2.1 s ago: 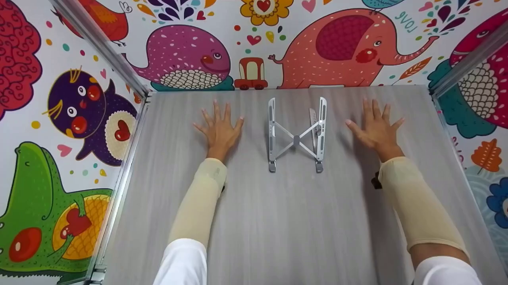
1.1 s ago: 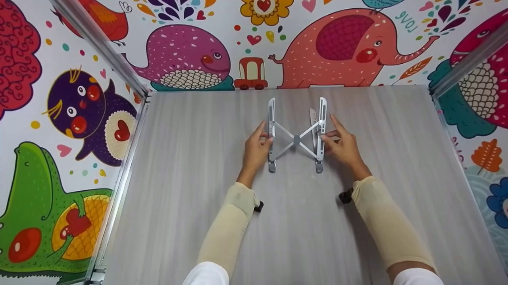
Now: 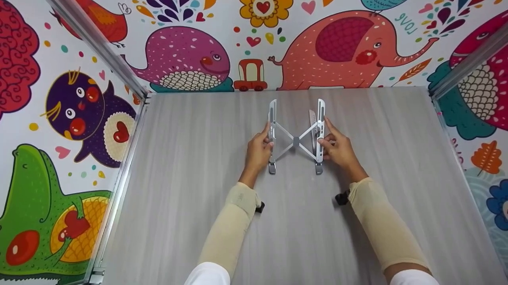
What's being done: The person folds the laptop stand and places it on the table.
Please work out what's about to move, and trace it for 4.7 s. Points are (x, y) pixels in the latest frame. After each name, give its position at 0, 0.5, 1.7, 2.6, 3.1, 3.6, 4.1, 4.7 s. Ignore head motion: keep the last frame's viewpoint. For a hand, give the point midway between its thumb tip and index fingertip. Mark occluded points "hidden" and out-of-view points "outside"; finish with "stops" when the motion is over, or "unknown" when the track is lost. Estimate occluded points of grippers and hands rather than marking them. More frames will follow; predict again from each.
left hand: (270, 135) (274, 136) (283, 135) (289, 135) (292, 135) (293, 134) (291, 135) (292, 141)
right hand: (322, 133) (320, 134) (314, 133) (308, 134) (305, 133) stops

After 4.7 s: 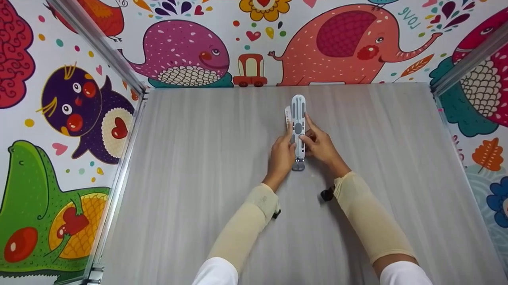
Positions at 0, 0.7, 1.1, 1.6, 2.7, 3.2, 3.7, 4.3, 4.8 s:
left hand: (292, 137) (299, 155) (298, 155) (298, 155) (286, 155) (283, 151) (283, 149) (279, 150) (275, 159)
right hand: (303, 129) (298, 103) (295, 104) (298, 103) (314, 108) (320, 113) (328, 110) (319, 127) (318, 129)

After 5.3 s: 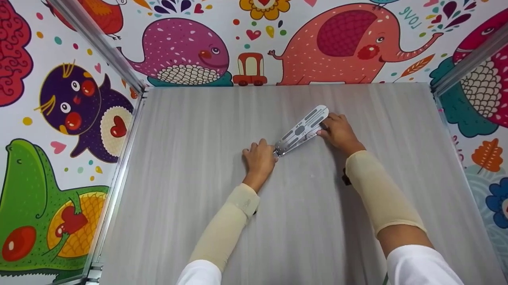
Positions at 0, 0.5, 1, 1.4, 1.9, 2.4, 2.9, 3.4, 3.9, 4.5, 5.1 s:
left hand: (274, 159) (272, 149) (269, 137) (269, 133) (269, 134) (288, 135) (290, 134) (287, 133) (288, 131) (290, 129) (294, 130)
right hand: (317, 129) (322, 137) (323, 149) (323, 155) (323, 156) (327, 148) (327, 152) (325, 155) (322, 160) (312, 168) (303, 173)

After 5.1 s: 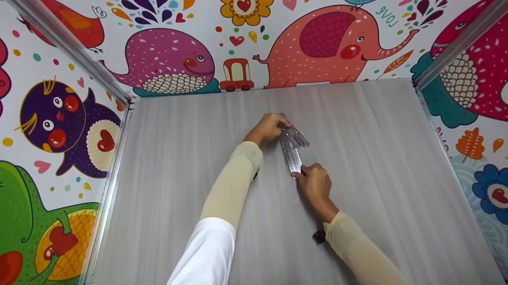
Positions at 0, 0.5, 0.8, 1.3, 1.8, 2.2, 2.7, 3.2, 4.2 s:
left hand: (284, 132) (285, 133) (284, 133) (284, 133) (280, 141) (283, 146) (282, 144) (282, 137) (286, 148)
right hand: (295, 174) (290, 179) (290, 179) (295, 173) (298, 148) (296, 149) (293, 144) (295, 141) (292, 147)

